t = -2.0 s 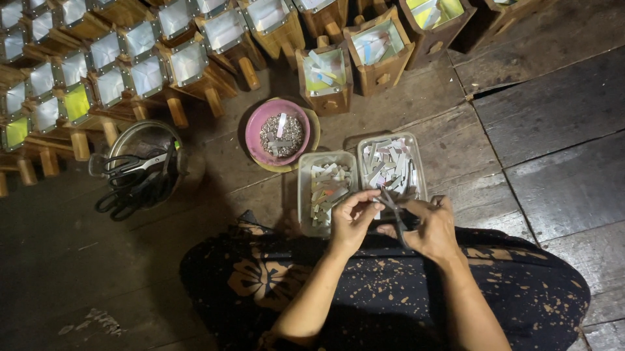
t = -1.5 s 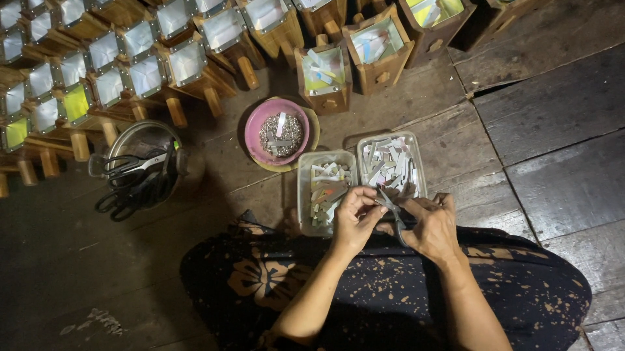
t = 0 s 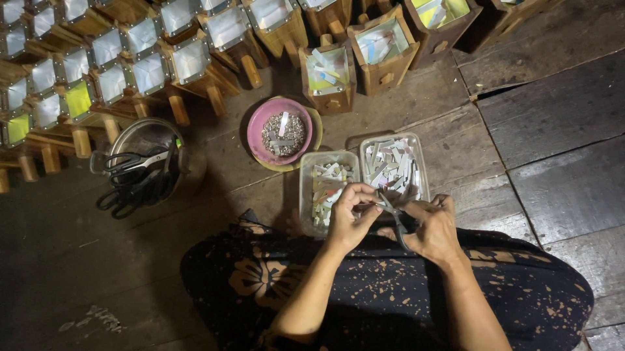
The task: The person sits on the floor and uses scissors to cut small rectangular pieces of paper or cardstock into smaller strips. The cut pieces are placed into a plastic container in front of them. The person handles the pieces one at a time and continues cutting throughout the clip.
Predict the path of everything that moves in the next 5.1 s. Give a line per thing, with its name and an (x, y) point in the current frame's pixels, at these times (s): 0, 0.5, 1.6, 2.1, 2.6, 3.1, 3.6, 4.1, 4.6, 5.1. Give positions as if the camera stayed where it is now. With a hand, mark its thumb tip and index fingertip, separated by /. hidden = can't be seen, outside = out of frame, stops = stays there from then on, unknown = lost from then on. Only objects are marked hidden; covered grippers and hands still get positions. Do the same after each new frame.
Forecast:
black-handled scissors: (396, 215) (396, 216) (398, 215) (429, 204) (434, 207) (408, 213) (406, 215) (404, 214) (405, 215) (412, 214)
left hand: (382, 207)/(373, 191) (381, 213)/(376, 197) (381, 210)/(373, 194) (391, 195)/(396, 176) (395, 201)/(405, 184) (392, 204)/(391, 199) (400, 209)/(397, 202) (399, 209)/(397, 205) (397, 210)/(394, 206) (393, 206)/(390, 192)
right hand: (393, 233)/(398, 216) (402, 235)/(395, 212) (404, 235)/(400, 217) (410, 207)/(428, 193) (414, 211)/(429, 198) (399, 233)/(411, 209) (407, 229)/(407, 209) (411, 234)/(407, 208) (410, 235)/(406, 211) (392, 234)/(401, 208)

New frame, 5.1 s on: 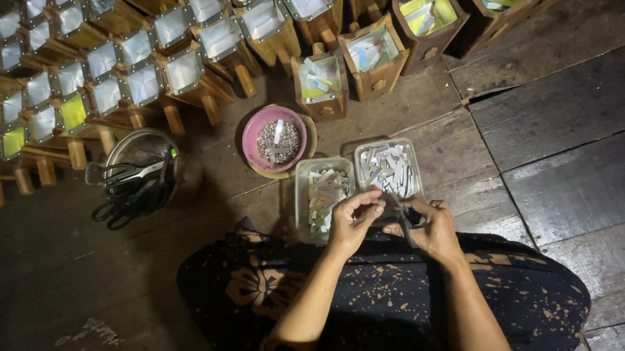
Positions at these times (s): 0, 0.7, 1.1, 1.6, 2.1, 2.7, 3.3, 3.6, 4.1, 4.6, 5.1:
black-handled scissors: (403, 215) (392, 219) (390, 220) (393, 223) (395, 217) stops
small cardstock strip: (381, 200) (372, 205) (371, 210) (370, 212) (368, 202) (374, 210) (375, 207) (376, 207) (376, 208) (377, 209) (375, 204)
left hand: (384, 208)/(381, 194) (375, 213)/(368, 196) (375, 215)/(371, 200) (376, 215)/(371, 201) (375, 204)/(367, 196) (373, 204)/(367, 197) (380, 211)/(369, 197) (382, 213)/(370, 201) (381, 214)/(370, 203) (386, 215)/(371, 207) (378, 209)/(366, 197)
right hand: (384, 236)/(392, 210) (396, 238)/(392, 216) (397, 238)/(384, 211) (401, 241)/(393, 216) (390, 232)/(396, 213) (385, 232)/(393, 214) (402, 235)/(394, 213) (404, 235)/(394, 213) (403, 237)/(397, 217) (398, 237)/(395, 215) (393, 231)/(394, 213)

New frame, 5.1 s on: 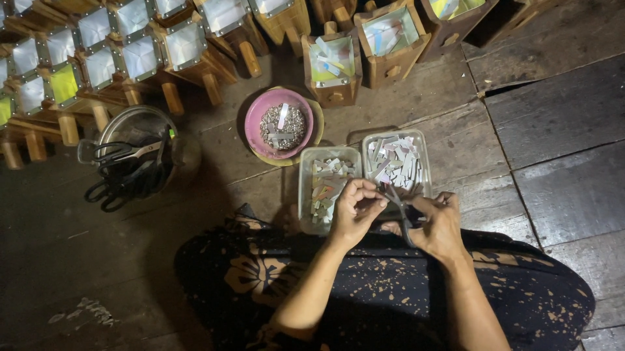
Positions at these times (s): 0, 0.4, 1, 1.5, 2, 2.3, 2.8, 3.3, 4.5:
black-handled scissors: (403, 211) (398, 212) (399, 213) (413, 211) (447, 199) (444, 200) (445, 202) (435, 212) (415, 214)
left hand: (386, 201)/(374, 188) (384, 206)/(377, 191) (384, 205)/(377, 193) (371, 197)/(367, 188) (401, 194)/(407, 179) (412, 189)/(412, 185) (412, 173)/(406, 177) (407, 194)/(406, 191) (403, 208)/(404, 197)
right hand: (399, 224)/(401, 206) (405, 230)/(401, 208) (406, 233)/(400, 208) (398, 215)/(409, 196) (419, 198)/(440, 181) (422, 199)/(439, 183) (424, 204)/(435, 188) (408, 220)/(423, 203) (413, 225)/(418, 210)

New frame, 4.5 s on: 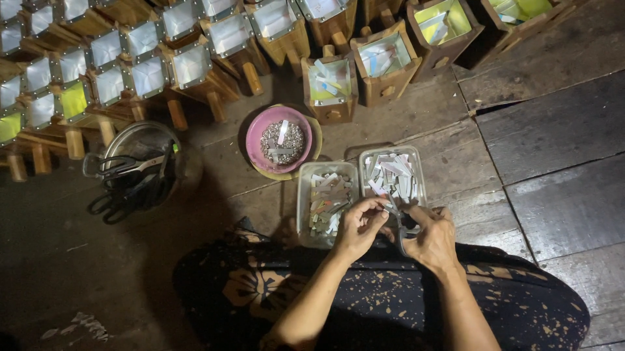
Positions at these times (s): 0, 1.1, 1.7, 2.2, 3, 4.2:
left hand: (387, 214)/(388, 205) (387, 216)/(386, 213) (388, 215)/(389, 203) (382, 211)/(382, 196) (384, 207)/(375, 192) (391, 211)/(383, 202)
right hand: (398, 232)/(403, 217) (397, 236)/(404, 221) (392, 229)/(399, 212) (385, 231)/(395, 211) (387, 238)/(394, 218) (390, 231)/(401, 216)

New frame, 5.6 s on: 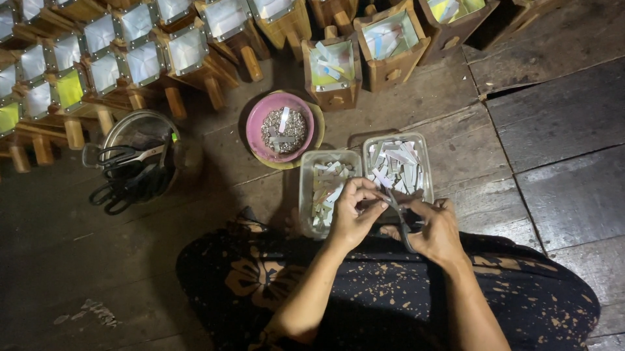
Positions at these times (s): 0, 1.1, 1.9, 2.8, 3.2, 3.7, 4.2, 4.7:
left hand: (387, 205)/(374, 186) (383, 209)/(378, 194) (380, 194)/(374, 184) (386, 207)/(378, 192) stops
right hand: (395, 233)/(403, 216) (399, 238)/(401, 222) (387, 223)/(394, 209) (406, 229)/(398, 205) (399, 228)/(399, 208) (404, 233)/(403, 213) (391, 223)/(403, 203) (389, 236)/(399, 214)

